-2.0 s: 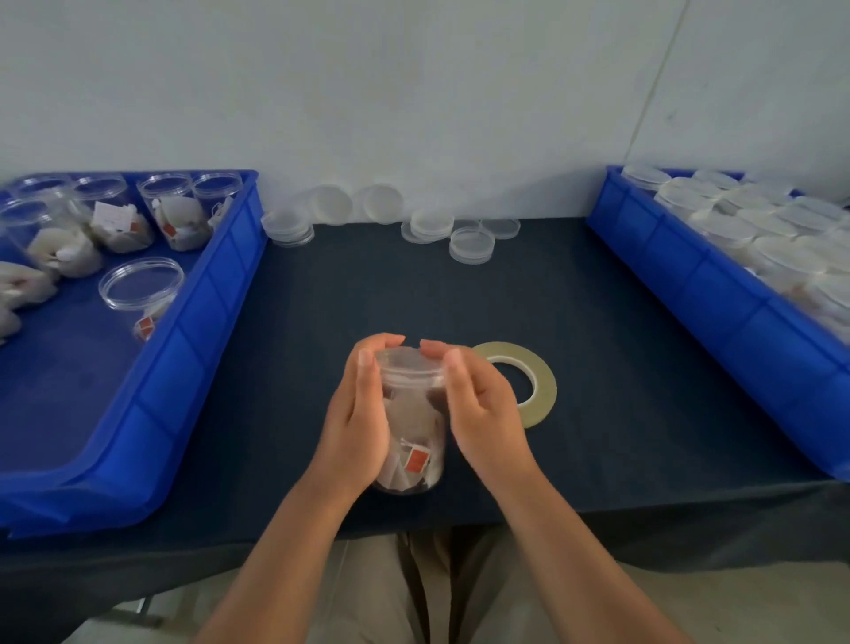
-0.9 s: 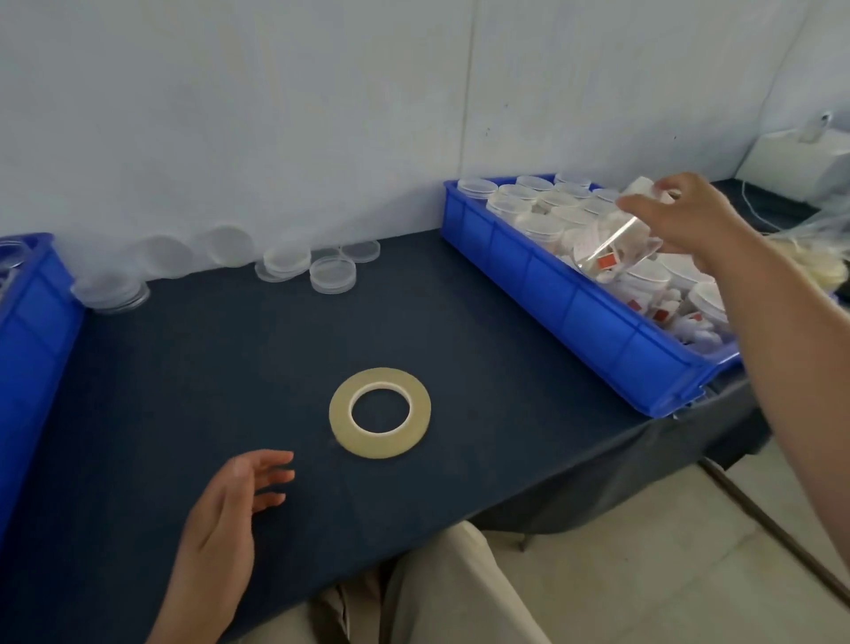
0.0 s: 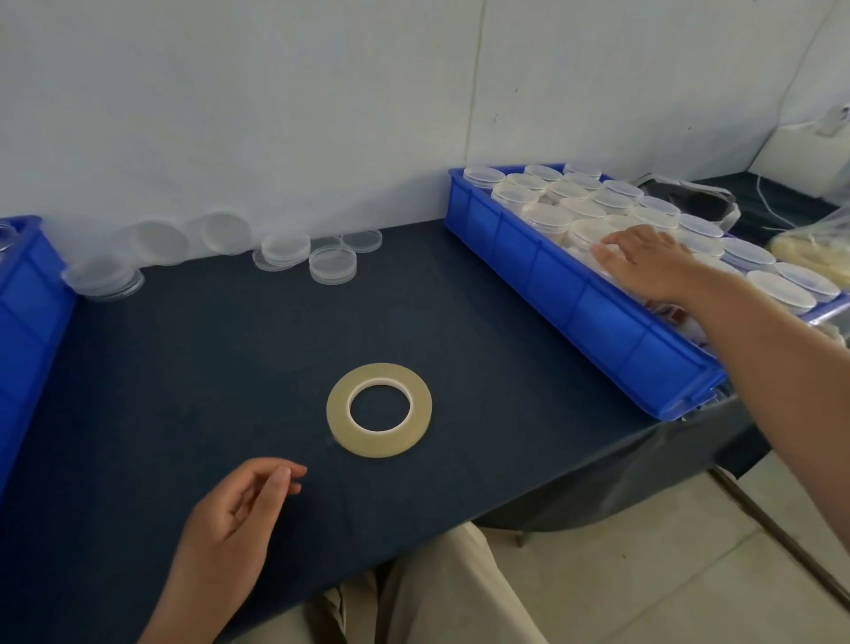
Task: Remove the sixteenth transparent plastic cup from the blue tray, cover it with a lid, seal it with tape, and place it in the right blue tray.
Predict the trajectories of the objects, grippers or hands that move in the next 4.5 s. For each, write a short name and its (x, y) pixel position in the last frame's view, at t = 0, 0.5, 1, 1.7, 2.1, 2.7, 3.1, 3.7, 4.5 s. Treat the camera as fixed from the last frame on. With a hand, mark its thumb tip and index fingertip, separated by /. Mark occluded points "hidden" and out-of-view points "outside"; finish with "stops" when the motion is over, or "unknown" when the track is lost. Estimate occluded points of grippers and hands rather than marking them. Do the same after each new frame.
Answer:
clear plastic cup with tea bags: outside outside outside outside (158, 421) (281, 445) stops
round translucent plastic lid: (332, 260) (332, 260) (332, 260) (332, 260) (332, 260) (332, 260) (333, 259) (221, 355) (130, 377)
round translucent plastic lid: (333, 270) (333, 270) (333, 270) (333, 270) (333, 270) (333, 270) (334, 269) (223, 366) hidden
left hand: (282, 478)/(306, 473) (261, 468)/(289, 485) outside outside (161, 456)/(110, 453) (263, 303)/(268, 300) (329, 292)/(332, 253) (242, 374)/(225, 374) (47, 355)/(88, 358)
right hand: (597, 243)/(604, 241) (371, 353)/(368, 377) (280, 501)/(283, 519) (286, 496)/(291, 515) (242, 514)/(279, 413) (240, 521)/(291, 390) (241, 504)/(295, 386) (242, 514)/(287, 395) (239, 514)/(286, 400)

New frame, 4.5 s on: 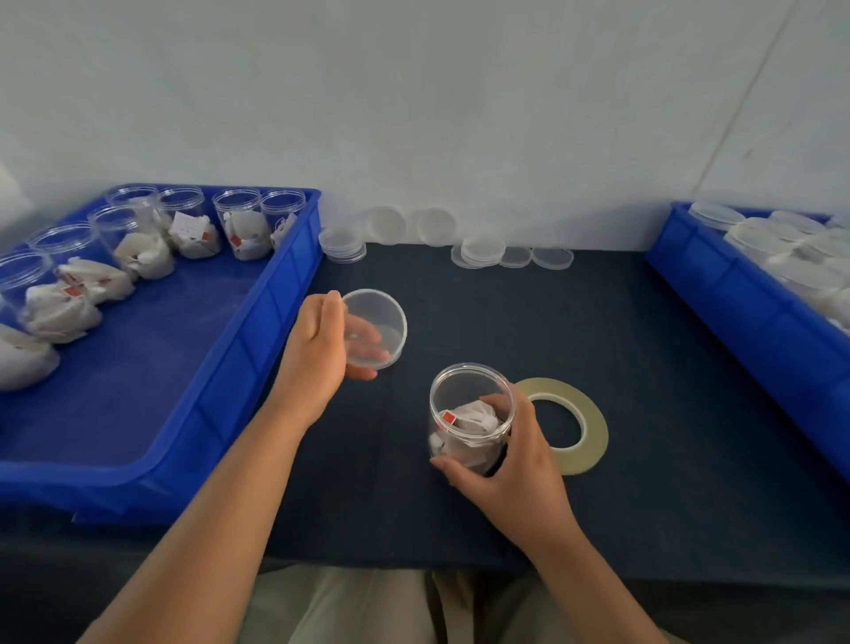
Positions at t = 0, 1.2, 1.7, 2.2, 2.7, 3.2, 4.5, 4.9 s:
clear plastic cup with tea bags: (470, 418) (480, 423) (481, 430) (468, 440) (482, 430) (474, 451) (467, 446) (476, 457)
round translucent plastic lid: (371, 327) (480, 394) (480, 406) (477, 416) (481, 408) (482, 426) (473, 425) (481, 434)
left hand: (336, 294)/(351, 304) (527, 444)/(482, 358) (488, 439)/(517, 378) (541, 455)/(509, 445) (504, 431)/(518, 358) (532, 458)/(548, 429) (517, 471)/(483, 370) (530, 474)/(503, 456)
right hand: (433, 468)/(486, 385) (431, 460)/(492, 380) (435, 461)/(481, 391) (436, 467)/(463, 410) (435, 464)/(479, 398) (432, 480)/(453, 418) (430, 474)/(458, 401) (433, 498)/(446, 435)

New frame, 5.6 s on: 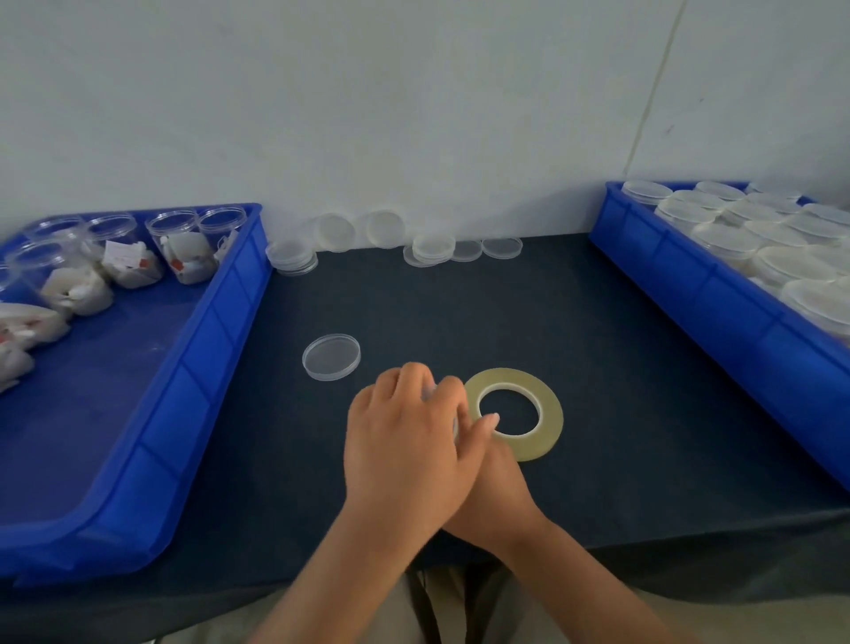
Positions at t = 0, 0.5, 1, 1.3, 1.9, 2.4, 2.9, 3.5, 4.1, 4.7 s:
clear plastic cup with tea bags: (432, 432) (424, 442) (423, 460) (427, 442) (425, 453) (438, 437) (424, 435) (407, 410) (399, 408) (399, 408)
round translucent plastic lid: (428, 410) (416, 428) (418, 441) (419, 425) (419, 433) (430, 422) (418, 422) (402, 377) (396, 381) (396, 381)
yellowish tape roll: (511, 413) (511, 413) (511, 413) (511, 413) (511, 413) (511, 413) (511, 413) (510, 423) (482, 437) (467, 438)
left hand: (498, 415)/(457, 413) (461, 453)/(447, 377) (461, 474)/(461, 452) (475, 457)/(451, 378) (464, 475)/(473, 410) (472, 426)/(453, 409) (468, 445)/(456, 399) (425, 403)/(403, 379) (457, 419)/(457, 402) (422, 443)/(425, 441)
right hand: (406, 466)/(412, 440) (392, 478)/(409, 407) (395, 500)/(402, 428) (393, 474)/(407, 414) (394, 492)/(403, 434) (398, 478)/(414, 419) (384, 494)/(411, 400) (475, 438)/(510, 445) (513, 419)/(487, 454) (462, 447)/(444, 436)

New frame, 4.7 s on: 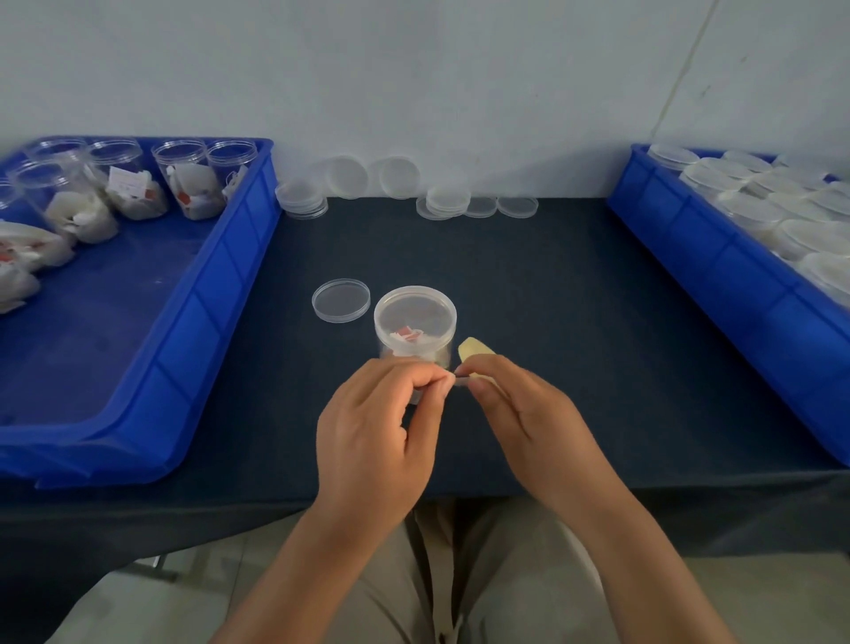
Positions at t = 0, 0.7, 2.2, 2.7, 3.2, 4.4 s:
clear plastic cup with tea bags: (416, 340) (425, 364) (392, 392) (406, 383) (396, 376) (407, 366)
round translucent plastic lid: (414, 316) (431, 315) (412, 341) (419, 335) (408, 329) (421, 330)
yellowish tape roll: (486, 369) (493, 383) (477, 366) (479, 368) (466, 375) (475, 372)
left hand: (439, 375)/(440, 375) (436, 327)/(417, 272) (395, 334)/(417, 323) (405, 331)/(393, 299) (406, 324)/(387, 296) (443, 329)/(401, 302)
right hand: (476, 382)/(457, 374) (480, 341)/(468, 368) (451, 359)/(436, 321) (456, 354)/(451, 329) (457, 366)/(456, 332) (452, 361)/(445, 320)

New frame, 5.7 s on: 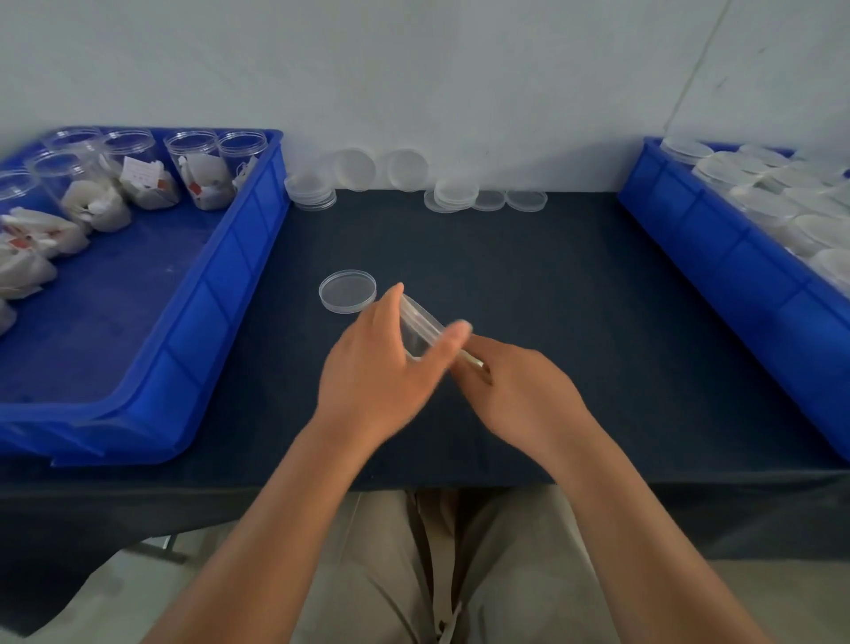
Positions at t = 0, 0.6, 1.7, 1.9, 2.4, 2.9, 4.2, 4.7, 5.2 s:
clear plastic cup with tea bags: (414, 351) (398, 372) (395, 376) (394, 377) (411, 379) (408, 375) (391, 359) (370, 354) (391, 376)
round translucent plastic lid: (428, 324) (425, 328) (408, 326) (415, 328) (433, 330) (415, 325) (400, 310) (372, 300) (397, 324)
yellowish tape roll: (477, 363) (483, 349) (472, 356) (475, 350) (478, 350) (481, 350) (525, 373) (521, 367) (517, 361)
left hand: (458, 327)/(406, 289) (400, 299)/(423, 314) (392, 308)/(399, 296) (392, 314)/(407, 324) (404, 308)/(415, 286) (432, 322)/(408, 300) (433, 329)/(389, 288) (396, 311)/(364, 285) (415, 339)/(397, 308)
right hand: (456, 350)/(442, 341) (464, 342)/(449, 306) (463, 345)/(451, 311) (464, 342)/(451, 307) (468, 344)/(463, 317) (464, 350)/(461, 303) (453, 321)/(445, 339) (440, 320)/(438, 342) (456, 324)/(446, 344)

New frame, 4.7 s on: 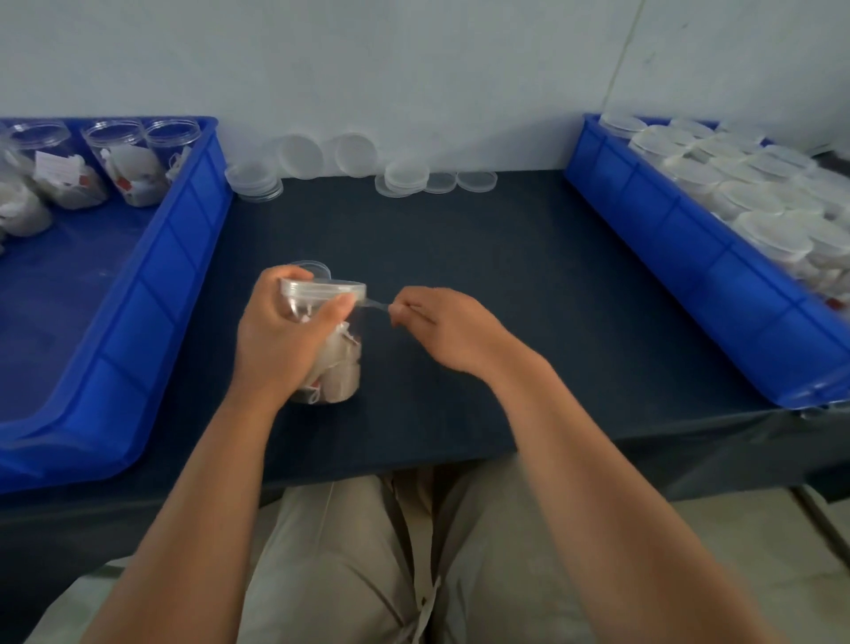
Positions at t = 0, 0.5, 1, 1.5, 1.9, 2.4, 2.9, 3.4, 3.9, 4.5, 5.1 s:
clear plastic cup with tea bags: (325, 343) (349, 363) (348, 364) (366, 382) (370, 373) (378, 370) (379, 371) (387, 370) (400, 377) (674, 234) (845, 266)
round translucent plastic lid: (323, 288) (351, 310) (355, 312) (363, 323) (366, 315) (373, 313) (374, 312) (383, 313) (403, 320) (734, 181) outside
yellowish tape roll: (478, 343) (474, 338) (471, 333) (478, 322) stops
left hand: (349, 297)/(314, 274) (369, 324)/(350, 294) (366, 333)/(349, 292) (363, 334)/(362, 313) (366, 321)/(365, 305) (364, 310)/(370, 305) (352, 302)/(374, 303) (342, 297)/(377, 301) (363, 302)/(395, 299) (335, 312)/(382, 317) (365, 331)/(394, 333)
right hand: (395, 303)/(396, 326) (412, 306)/(404, 328) (424, 320)/(397, 321) (431, 331)/(425, 308) (421, 306)/(422, 290) (406, 303)/(397, 278) (393, 309)/(393, 272) (413, 304)/(397, 280) (381, 348)/(396, 289) (674, 209)/(710, 132) (806, 278)/outside

